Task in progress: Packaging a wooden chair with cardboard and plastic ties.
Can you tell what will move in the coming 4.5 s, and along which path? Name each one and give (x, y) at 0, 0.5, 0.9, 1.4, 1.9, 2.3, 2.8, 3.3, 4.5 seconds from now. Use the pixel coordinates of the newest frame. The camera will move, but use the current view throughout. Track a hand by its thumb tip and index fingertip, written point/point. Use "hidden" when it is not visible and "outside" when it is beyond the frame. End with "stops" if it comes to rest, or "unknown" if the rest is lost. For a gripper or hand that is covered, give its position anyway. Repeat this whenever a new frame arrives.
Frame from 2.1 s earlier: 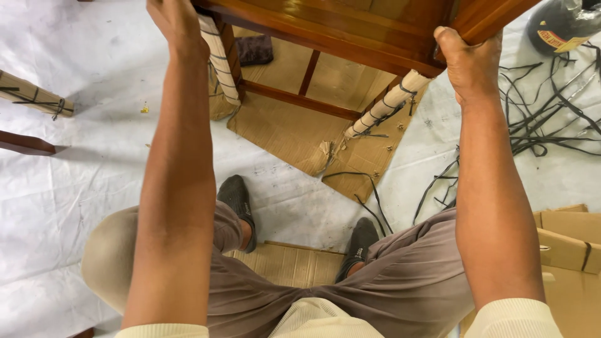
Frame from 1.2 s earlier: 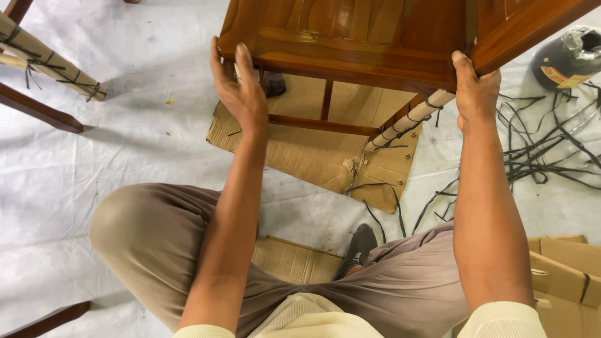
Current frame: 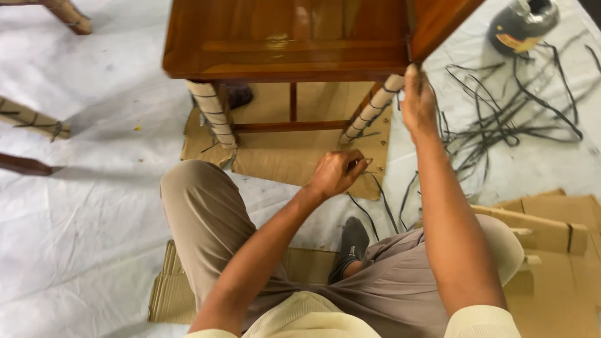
left hand: (367, 161)/(360, 163) (368, 188)/(369, 183) (363, 207)/(366, 197) (358, 205)/(360, 196) (357, 205)/(359, 195) (355, 204)/(357, 195) (355, 204)/(357, 194) (377, 215)/(380, 206) (375, 217)/(379, 208)
right hand: (414, 71)/(409, 69) (376, 206)/(388, 195) (363, 222)/(375, 217) (355, 222)/(364, 217) (367, 218)/(373, 215) (408, 218)/(426, 216) (386, 214)/(393, 213) (429, 237)/(434, 242) (450, 254)/(450, 249)

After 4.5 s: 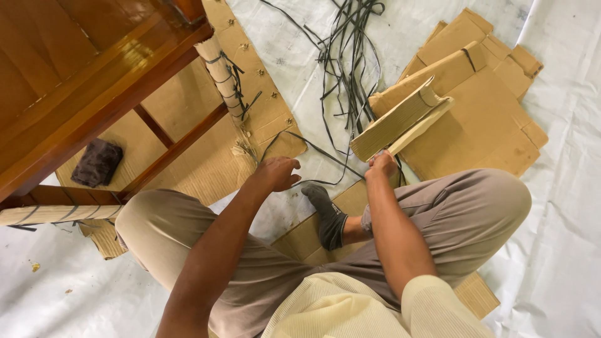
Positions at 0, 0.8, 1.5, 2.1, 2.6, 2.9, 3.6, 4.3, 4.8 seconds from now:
narrow folded cardboard strip: (418, 129) (261, 118) (244, 176) (199, 173) (191, 167) (200, 158) (183, 151) (175, 157) (177, 158)
left hand: (297, 179)/(296, 168) (222, 152)/(204, 137) (253, 167)/(230, 150) (160, 153)/(144, 148) (131, 175)/(124, 171) (130, 172)/(130, 178) (149, 194)/(141, 196) (143, 188)/(142, 192) (139, 196)/(137, 201)
right hand: (385, 152)/(382, 148) (287, 178)/(279, 175) (264, 231)/(262, 237) (264, 199)/(257, 194) (261, 150)/(262, 148) (258, 130)/(259, 136) (226, 113)/(222, 103) (208, 130)/(194, 123) (210, 130)/(196, 124)

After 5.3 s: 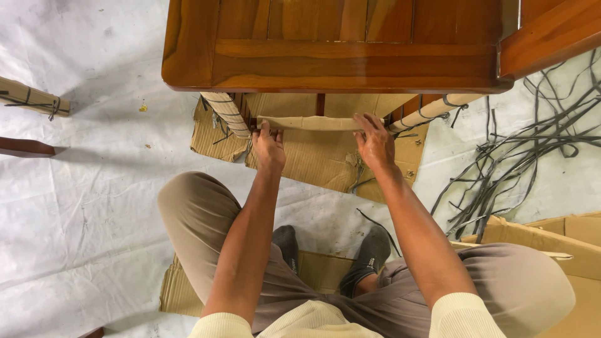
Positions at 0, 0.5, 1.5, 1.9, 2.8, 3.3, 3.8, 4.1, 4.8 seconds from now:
narrow folded cardboard strip: (312, 123) (313, 123) (319, 131) (319, 136) (305, 137) stops
black plastic tie: hidden hidden hidden hidden hidden (475, 190) (478, 187) (470, 189) (380, 173)
left hand: (265, 122)/(261, 118) (305, 127)/(292, 120) (309, 141)/(295, 131) (309, 143)/(303, 120) (355, 197)/(360, 180) (361, 219)/(372, 200) (358, 221)/(367, 201) (361, 219)/(369, 200) (366, 167)/(366, 174)
right hand: (358, 132)/(357, 115) (353, 130)/(353, 114) (354, 135)/(354, 120) (352, 139)/(355, 123) (371, 208)/(377, 198) (407, 198)/(410, 196) (454, 195)/(459, 190) (448, 197)/(452, 193) (363, 198)/(361, 190)

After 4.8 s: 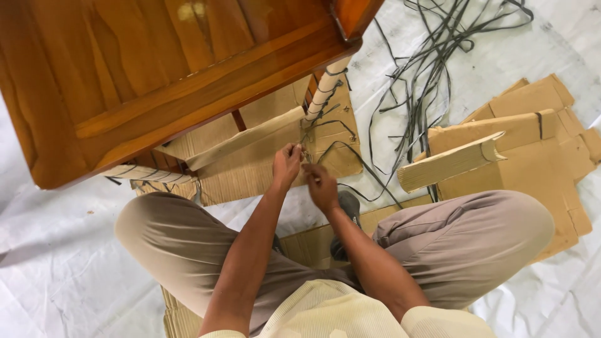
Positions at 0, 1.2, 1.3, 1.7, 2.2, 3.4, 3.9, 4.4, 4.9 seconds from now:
black plastic tie: (308, 146) (304, 137) (302, 129) (286, 123) (290, 132) (295, 111) (293, 110) stops
left hand: (299, 145)/(304, 151) (290, 119)/(281, 105) (290, 118)/(282, 103) (288, 119)/(282, 102) (292, 104)/(289, 98) (292, 100)/(288, 88) (292, 99)/(286, 82) (287, 96)/(282, 81) (284, 100)/(280, 88)
right hand: (307, 174)/(304, 167) (312, 144)/(304, 144) (308, 136)/(307, 143) (297, 111)/(295, 116) (295, 105)/(295, 112) (303, 109)/(297, 115) (289, 82)/(290, 77) (295, 86)/(292, 92) (296, 116)/(295, 104)

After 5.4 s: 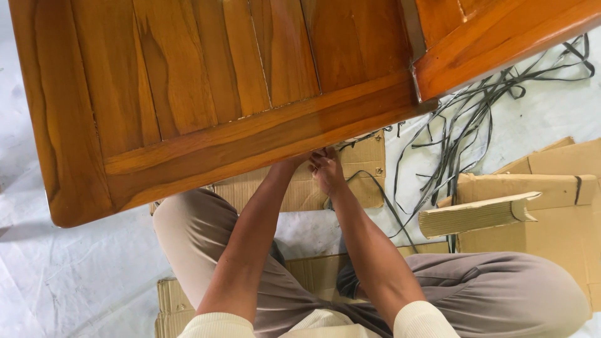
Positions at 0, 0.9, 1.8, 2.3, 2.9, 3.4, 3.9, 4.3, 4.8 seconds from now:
left hand: (317, 139)/(314, 124) (319, 150)/(315, 137) (325, 147)/(324, 135) (324, 151)/(324, 141) (321, 147)/(321, 139) (322, 145)/(322, 139) (327, 151)/(323, 141) (314, 140)/(313, 130) (313, 139)/(312, 130)
right hand: (315, 157)/(320, 148) (320, 156)/(316, 160) (334, 164)/(330, 160) (321, 166)/(321, 162) (331, 147)/(334, 150) (325, 153)/(324, 152) (332, 151)/(329, 153) (332, 154)/(330, 152) (328, 159)/(327, 161)

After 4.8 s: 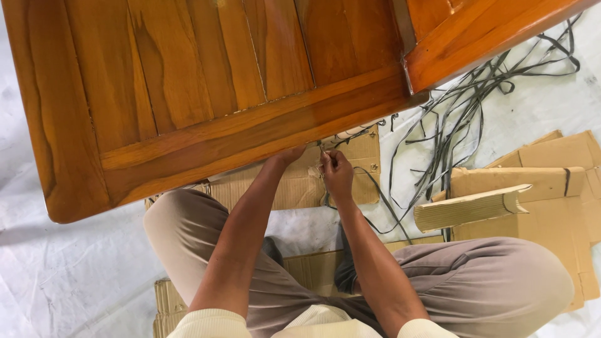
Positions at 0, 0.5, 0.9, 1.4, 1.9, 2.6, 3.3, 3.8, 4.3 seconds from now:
left hand: (308, 135)/(307, 126) (310, 134)/(309, 123) (315, 134)/(314, 122) (302, 137)/(301, 125) (276, 147)/(276, 136) (311, 137)/(310, 129) (320, 136)/(318, 132) (317, 144)/(314, 135) (318, 145)/(316, 138)
right hand: (325, 154)/(323, 155) (331, 146)/(329, 148) (322, 143)/(319, 140) (326, 140)/(323, 138) (327, 139)/(328, 141) (325, 144)/(327, 144) (326, 145)/(325, 144) (324, 148)/(323, 144) (322, 149)/(321, 145)

